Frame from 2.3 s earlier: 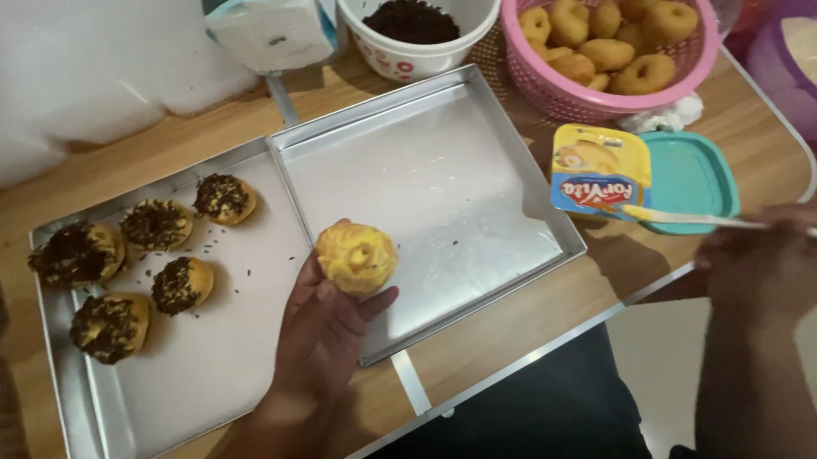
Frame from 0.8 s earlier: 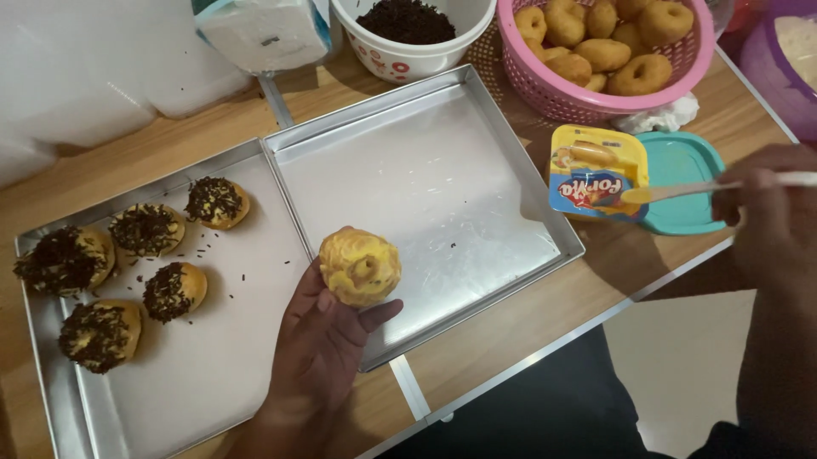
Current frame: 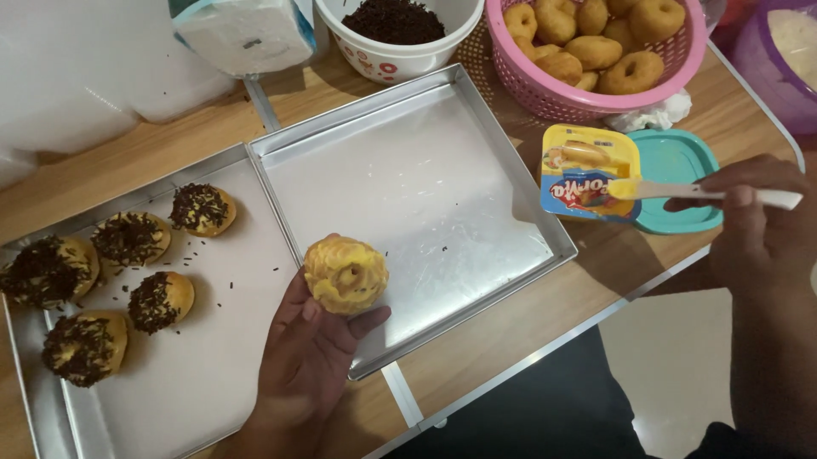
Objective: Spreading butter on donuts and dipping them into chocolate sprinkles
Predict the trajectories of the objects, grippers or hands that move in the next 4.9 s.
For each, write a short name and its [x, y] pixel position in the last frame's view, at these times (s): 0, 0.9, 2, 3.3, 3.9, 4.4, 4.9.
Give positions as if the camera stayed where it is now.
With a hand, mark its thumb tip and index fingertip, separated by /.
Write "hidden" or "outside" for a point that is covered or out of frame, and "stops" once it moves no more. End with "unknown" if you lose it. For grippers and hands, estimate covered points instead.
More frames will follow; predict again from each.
butter-coated donut: [346, 274] [387, 285] [348, 279] stops
white plastic spoon: [702, 193] [546, 280] hidden [613, 159] [635, 138] [589, 154] [610, 163]
left hand: [318, 304]/[332, 247] [345, 312]/[378, 256] [327, 308]/[351, 245] [318, 298]/[338, 247] stops
right hand: [733, 182]/[701, 187] [637, 287]/[593, 285] unknown

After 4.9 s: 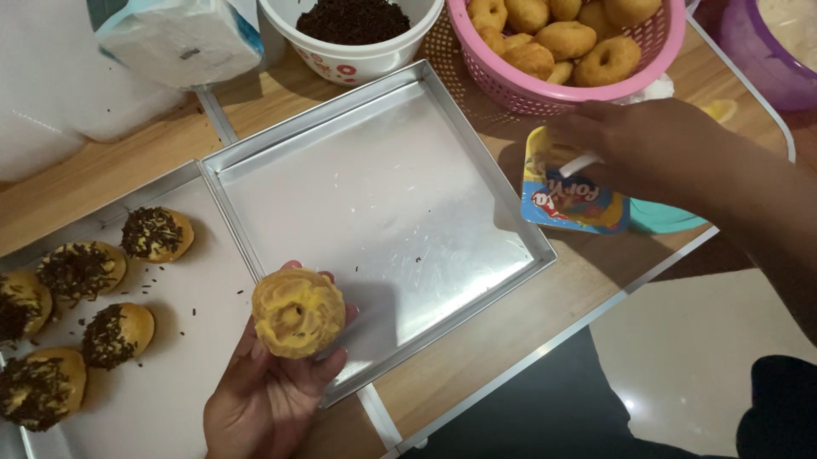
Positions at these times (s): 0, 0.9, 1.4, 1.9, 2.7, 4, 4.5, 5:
white plastic spoon: [587, 161] [611, 151] [628, 161] [631, 167] [622, 160] [616, 162] [590, 171] [596, 145]
yellow and blue butter tub with peel-back cover: [574, 185] [578, 181] [574, 166] [575, 163] [572, 164] [576, 175] stops
right hand: [587, 171]/[551, 141] [634, 158]/[579, 148] [620, 176]/[570, 137] [643, 164]/[586, 138] [628, 163]/[580, 135] [627, 169]/[579, 132] [617, 174]/[557, 141] [581, 177]/[582, 137]

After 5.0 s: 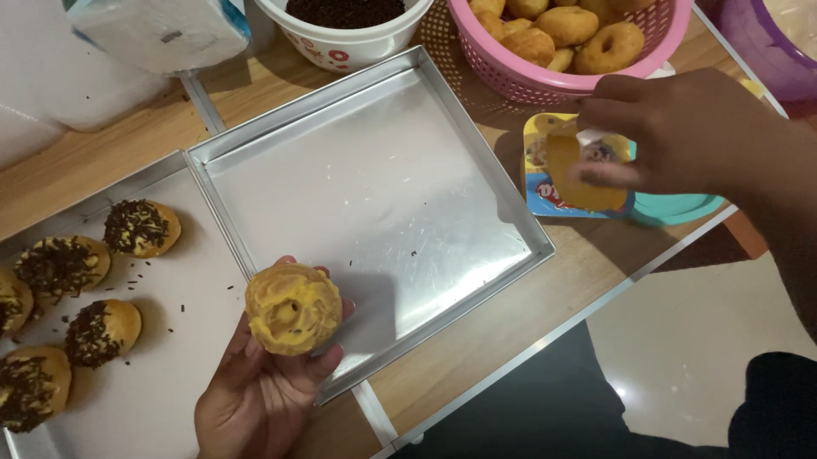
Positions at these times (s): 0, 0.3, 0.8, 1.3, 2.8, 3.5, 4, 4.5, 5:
butter-coated donut: [294, 309] [294, 308] [293, 306] [292, 305] [296, 303] [296, 300] [343, 314] [328, 315] outside
white plastic spoon: [597, 135] [606, 140] [688, 108] [687, 111] [748, 148] [588, 211] [583, 202] [578, 192] [578, 192]
yellow and blue butter tub with peel-back cover: [577, 167] [576, 166] [577, 165] [575, 174] [557, 170] stops
left hand: [258, 340]/[288, 266] [261, 337]/[288, 265] [261, 337]/[287, 264] [261, 336]/[288, 263] [261, 333]/[289, 262] [263, 334]/[290, 259] [291, 354]/[328, 269] [278, 360]/[332, 289] [278, 332]/[331, 271]
right hand: [583, 169]/[583, 127] [593, 178]/[593, 116] [638, 119]/[658, 112] [639, 125]/[653, 140] [724, 114]/[731, 115] [597, 286]/[569, 191] [479, 307]/[436, 199] [362, 358]/[291, 267] outside

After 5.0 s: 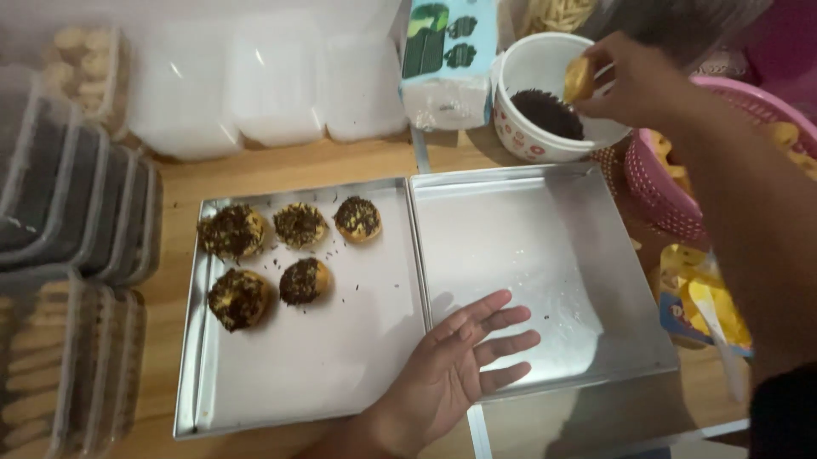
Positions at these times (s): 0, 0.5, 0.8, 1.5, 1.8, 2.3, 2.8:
butter-coated donut: [580, 80] [554, 104] [553, 102] [549, 97] [558, 87] [571, 88] [599, 64]
left hand: [476, 326]/[509, 299] [472, 320]/[499, 300] [472, 325]/[496, 301] [445, 333]/[475, 302] [437, 333]/[468, 306] [440, 330]/[471, 301] [444, 331]/[476, 302]
right hand: [576, 107]/[587, 60] [560, 111]/[552, 90] [558, 100]/[549, 101] [551, 102]/[533, 88] [555, 99]/[542, 83] [573, 91]/[558, 80] [630, 54]/[585, 48]

